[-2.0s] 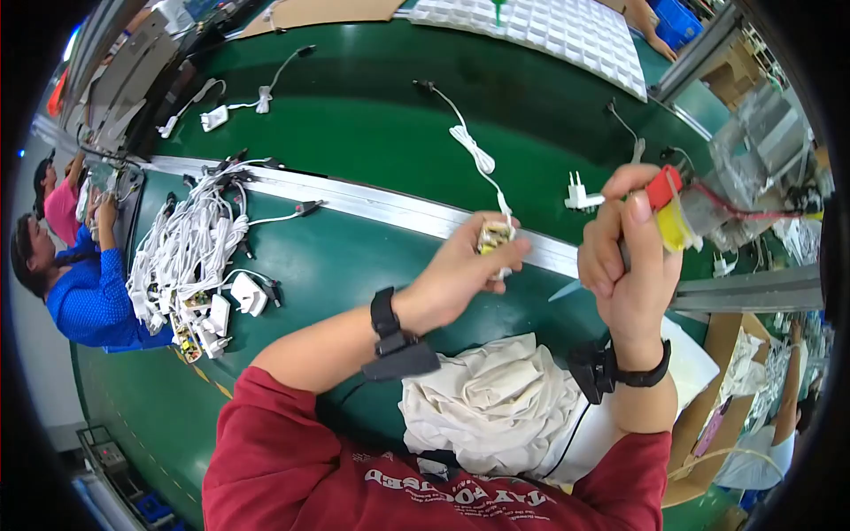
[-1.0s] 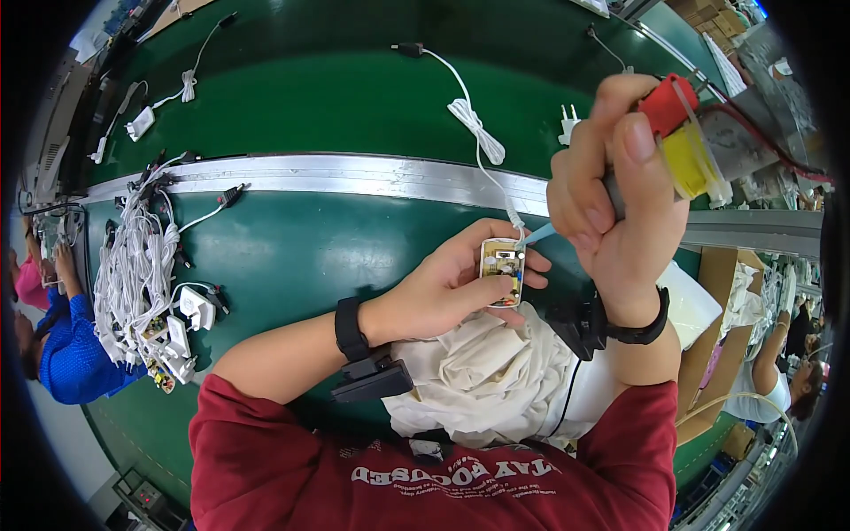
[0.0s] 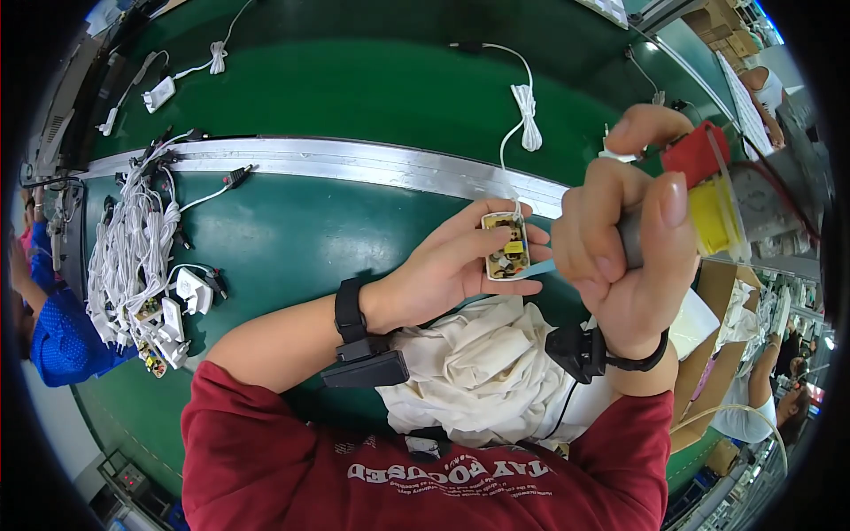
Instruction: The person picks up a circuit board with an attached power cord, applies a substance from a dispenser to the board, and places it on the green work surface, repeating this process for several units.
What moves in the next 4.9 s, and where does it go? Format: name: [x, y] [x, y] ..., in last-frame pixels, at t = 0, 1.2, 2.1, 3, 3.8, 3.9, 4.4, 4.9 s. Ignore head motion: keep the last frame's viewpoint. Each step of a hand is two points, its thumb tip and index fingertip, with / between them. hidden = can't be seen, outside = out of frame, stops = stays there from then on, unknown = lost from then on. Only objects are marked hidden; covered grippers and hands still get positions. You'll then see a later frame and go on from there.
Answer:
glue dispenser with red switch and blue nozzle: [708, 216] [711, 234] [700, 220] [727, 175] [709, 190] [712, 197] [698, 219] [692, 243]
white corded adapter with circuit board: [506, 246] [633, 65] [649, 170] hidden hidden hidden hidden hidden
white corded adapter with circuit board: [159, 93] [159, 93] hidden [522, 286] [511, 282] [509, 279] [493, 257] [504, 261]
left hand: [505, 230]/[527, 210] [622, 97]/[617, 72] [221, 61]/[225, 45] [520, 271]/[538, 238] [519, 292]/[541, 246] [517, 284]/[535, 241] [496, 252]/[518, 217] [499, 249]/[529, 220]
right hand: [683, 159]/[617, 133] [677, 189]/[610, 157] [655, 175]/[608, 157] [687, 120]/[638, 106] [676, 129]/[629, 134] [686, 135]/[632, 139] [662, 163]/[619, 179] [644, 219]/[603, 177]

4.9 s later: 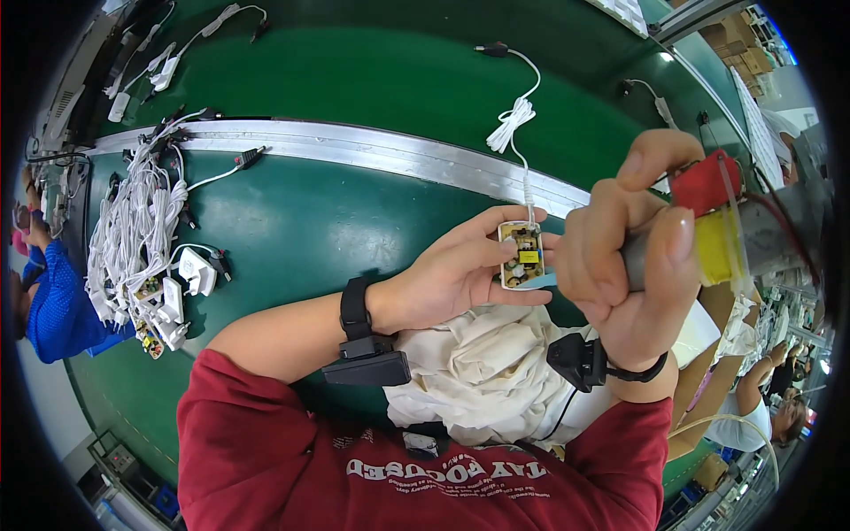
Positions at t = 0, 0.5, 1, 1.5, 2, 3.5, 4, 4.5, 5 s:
glue dispenser with red switch and blue nozzle: [717, 247] [710, 246] [714, 232] [717, 218] [696, 204] [677, 188] [678, 192] [674, 194] [678, 201]
white corded adapter with circuit board: [521, 255] [523, 260] [553, 136] [558, 127] [453, 228] [453, 228] hidden hidden hidden
white corded adapter with circuit board: hidden hidden hidden hidden hidden hidden [94, 297] hidden [480, 25]
left hand: [512, 244]/[542, 217] [514, 248]/[548, 219] [559, 133]/[569, 105] [551, 141]/[553, 92] [124, 291]/[109, 278] [96, 282]/[86, 276] [94, 286]/[80, 290] unknown
right hand: [676, 219]/[632, 175] [684, 219]/[628, 179] [699, 192]/[624, 146] [691, 176]/[634, 141] [668, 156]/[611, 135] [639, 145]/[592, 133] [634, 145]/[594, 138] stops

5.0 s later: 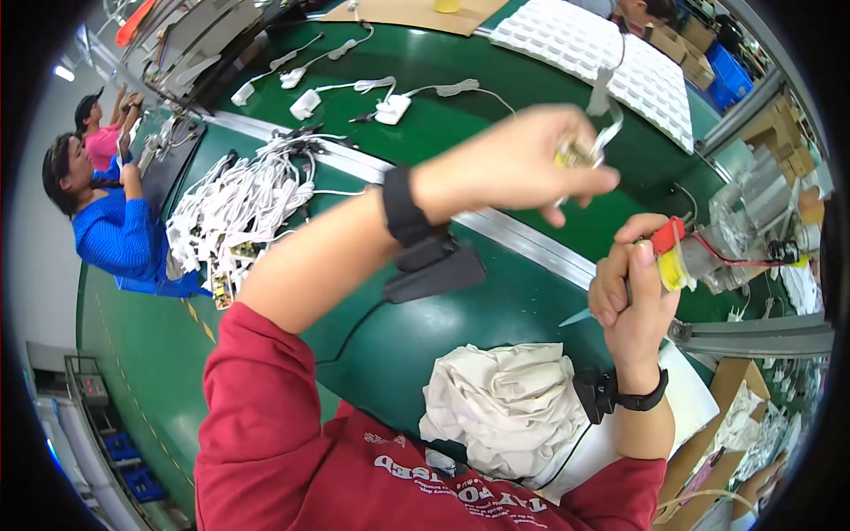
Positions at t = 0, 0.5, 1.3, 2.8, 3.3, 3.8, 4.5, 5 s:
glue dispenser with red switch and blue nozzle: [672, 268] [706, 248] [693, 252] [666, 251] [685, 268] [690, 260] [690, 251] [690, 248]
white corded adapter with circuit board: [576, 159] [572, 306] [573, 288] [566, 270] [591, 244] [612, 220] stops
white corded adapter with circuit board: [392, 109] [392, 109] [392, 109] [392, 109] [392, 109] [505, 164] [562, 326] [562, 319]
left hand: [611, 180]/[587, 167] [576, 316]/[583, 307] [568, 334]/[588, 309] [567, 284]/[587, 286] [610, 250]/[607, 223] [507, 165]/[502, 148] [568, 336]/[588, 308] [565, 336]/[587, 309]
right hand: [646, 236]/[626, 234] [689, 214]/[666, 213] [672, 221]/[656, 222] [656, 219]/[627, 216] [672, 235]/[643, 219] [670, 224]/[646, 218] [676, 216]/[652, 221] [677, 217]/[651, 217]

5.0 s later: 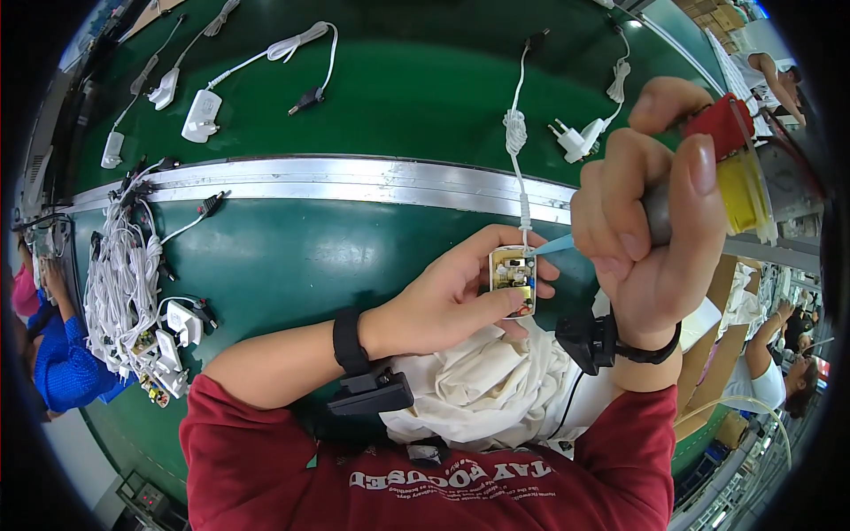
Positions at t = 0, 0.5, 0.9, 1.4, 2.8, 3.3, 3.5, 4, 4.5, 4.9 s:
glue dispenser with red switch and blue nozzle: [740, 194] [727, 222] [723, 226] [703, 230] [738, 216] [737, 218] [732, 221] [742, 224] [727, 250] [727, 259]
white corded adapter with circuit board: [511, 280] [505, 265] [499, 250] hidden [563, 140] stops
white corded adapter with circuit board: [202, 115] [202, 115] [202, 115] [202, 115] [383, 208] [501, 310] [501, 310] [496, 296] [493, 286] [490, 277]
right hand: [709, 122]/[644, 113] [712, 147]/[639, 145] [691, 154]/[627, 157] [675, 190]/[606, 163] [710, 152]/[630, 114] [709, 141]/[633, 128] [703, 153]/[642, 160] [722, 155]/[630, 120] [700, 188]/[634, 186] [694, 205]/[621, 186]

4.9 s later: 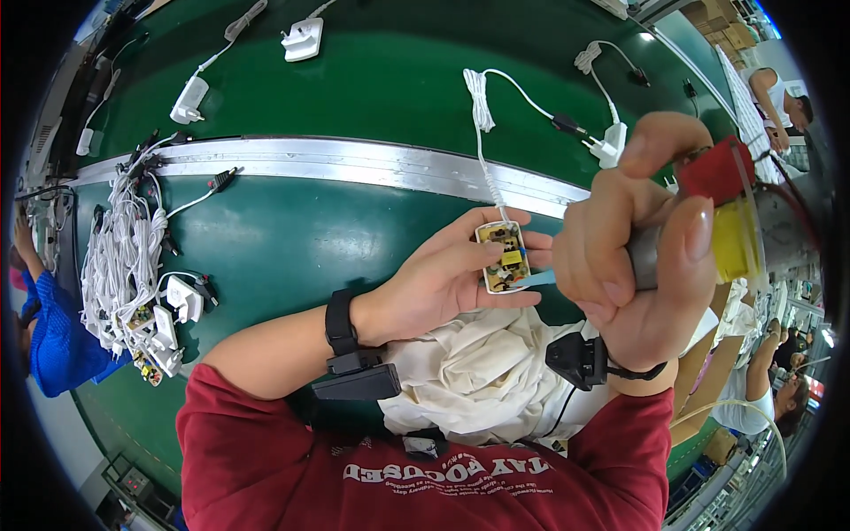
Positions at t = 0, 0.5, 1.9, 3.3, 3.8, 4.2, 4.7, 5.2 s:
glue dispenser with red switch and blue nozzle: [732, 240] [709, 249] [758, 213] [740, 246] [739, 257] [726, 271] [738, 256] [733, 232]
white corded adapter with circuit board: [503, 256] hidden [559, 111] [559, 111] [559, 111] [559, 111] [559, 111] hidden
white corded adapter with circuit board: [303, 40] [303, 40] [496, 255] [496, 277] [499, 280] [517, 239] [533, 200] [527, 111]
white corded adapter with circuit board: [190, 100] [190, 100] [190, 100] [190, 100] [190, 100] [190, 100] [190, 100] [285, 164]
right hand: [703, 185]/[635, 172] [681, 222]/[617, 182] [727, 144]/[656, 112] [714, 183]/[648, 183] [704, 184]/[637, 170] [700, 238]/[628, 198] [725, 215]/[628, 135] [709, 171]/[625, 131]

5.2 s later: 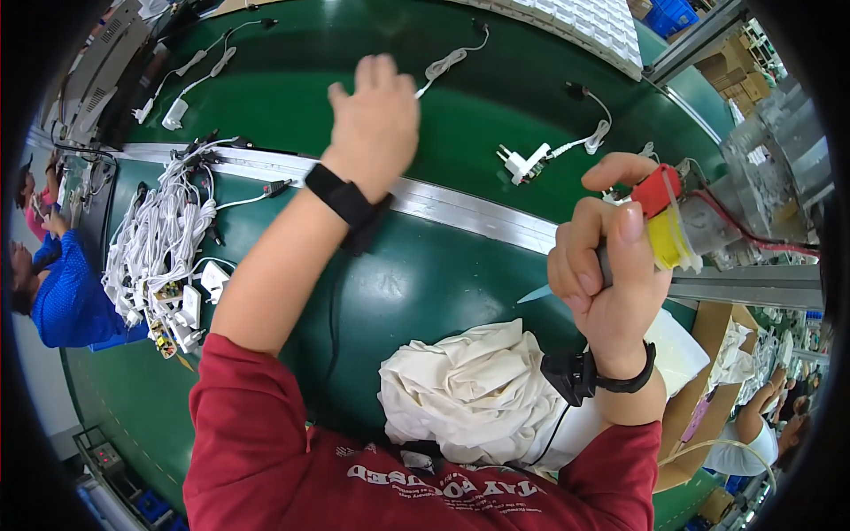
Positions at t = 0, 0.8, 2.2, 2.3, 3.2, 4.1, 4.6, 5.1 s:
glue dispenser with red switch and blue nozzle: [668, 235] [678, 207] [657, 238] [654, 238] [636, 250] [657, 251] [662, 230] [667, 212]
white corded adapter with circuit board: [393, 181] [514, 295] [493, 272] hidden hidden [535, 171] stops
white corded adapter with circuit board: [174, 114] [174, 114] [174, 114] [174, 114] [174, 114] [174, 114] [249, 89] [476, 252]
left hand: [404, 104]/[396, 85] [524, 315]/[536, 286] [506, 277]/[525, 253] unknown
right hand: [637, 192]/[591, 176] [648, 163]/[608, 159] [628, 194]/[599, 205] [628, 203]/[596, 209] [603, 241]/[571, 210] [634, 217]/[584, 191] unknown

